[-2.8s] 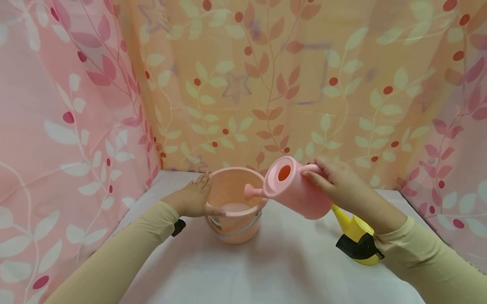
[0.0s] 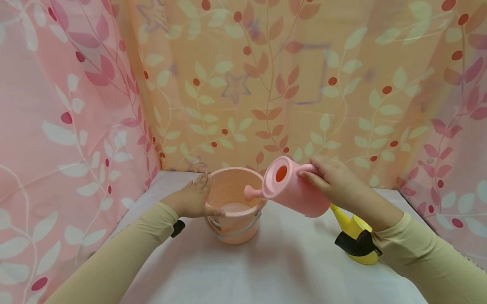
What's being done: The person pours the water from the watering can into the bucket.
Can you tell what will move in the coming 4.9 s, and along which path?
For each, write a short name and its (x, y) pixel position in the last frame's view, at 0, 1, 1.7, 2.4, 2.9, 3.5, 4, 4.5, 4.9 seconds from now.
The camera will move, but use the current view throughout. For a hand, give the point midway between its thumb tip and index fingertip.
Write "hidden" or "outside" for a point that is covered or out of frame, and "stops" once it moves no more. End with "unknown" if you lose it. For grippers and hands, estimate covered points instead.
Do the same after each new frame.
right hand: (305, 180) (301, 180) (300, 179) (299, 178) (298, 179) (298, 179) (297, 178) stops

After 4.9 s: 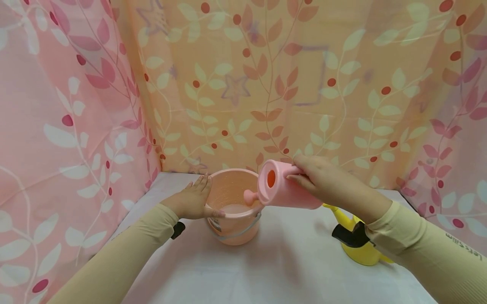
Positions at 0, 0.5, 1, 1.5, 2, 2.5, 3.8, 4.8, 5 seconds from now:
pink watering can: (288, 186) (288, 185) (286, 184) (285, 184) (284, 184) (280, 182) (280, 172) (282, 167) (282, 167)

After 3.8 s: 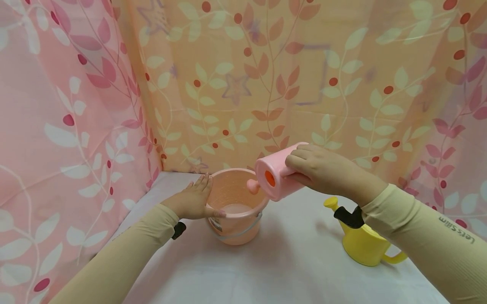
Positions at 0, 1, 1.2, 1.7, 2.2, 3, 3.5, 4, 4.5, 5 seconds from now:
pink watering can: (282, 172) (283, 167) (283, 167) (283, 168) (283, 171) (299, 182) (306, 187) (313, 194) (321, 204) (330, 219)
right hand: (293, 176) (296, 176) (296, 177) (296, 178) (297, 179) (309, 178) (317, 180) (330, 186) (344, 197) (358, 217)

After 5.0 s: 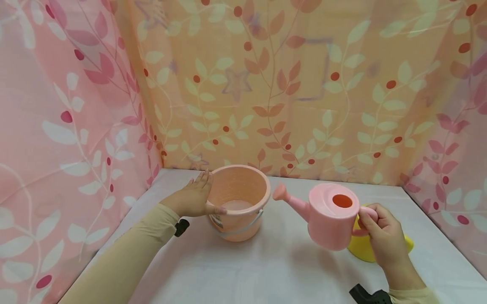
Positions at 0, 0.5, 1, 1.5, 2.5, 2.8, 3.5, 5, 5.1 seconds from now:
pink watering can: (332, 216) (332, 230) (324, 238) (318, 240) stops
right hand: (359, 214) (359, 227) (349, 234) (342, 236) (342, 236) (345, 229) (381, 218) (402, 237) (400, 239)

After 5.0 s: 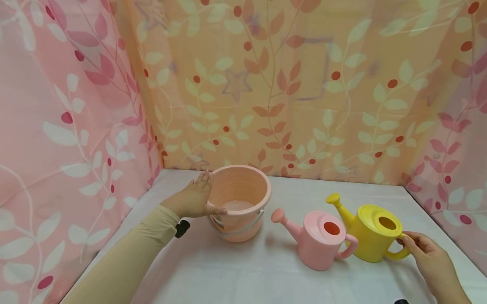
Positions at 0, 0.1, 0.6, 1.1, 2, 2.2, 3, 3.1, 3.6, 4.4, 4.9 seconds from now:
yellow watering can: (374, 233) (374, 233) (374, 232) (373, 232) (375, 232) (379, 229) (377, 206) (375, 203) (362, 193) (333, 185) (319, 184)
right hand: (403, 237) (401, 239) (398, 245) (396, 245) (403, 243) (407, 238) (410, 213) (410, 210) (396, 196) (364, 185) (345, 181)

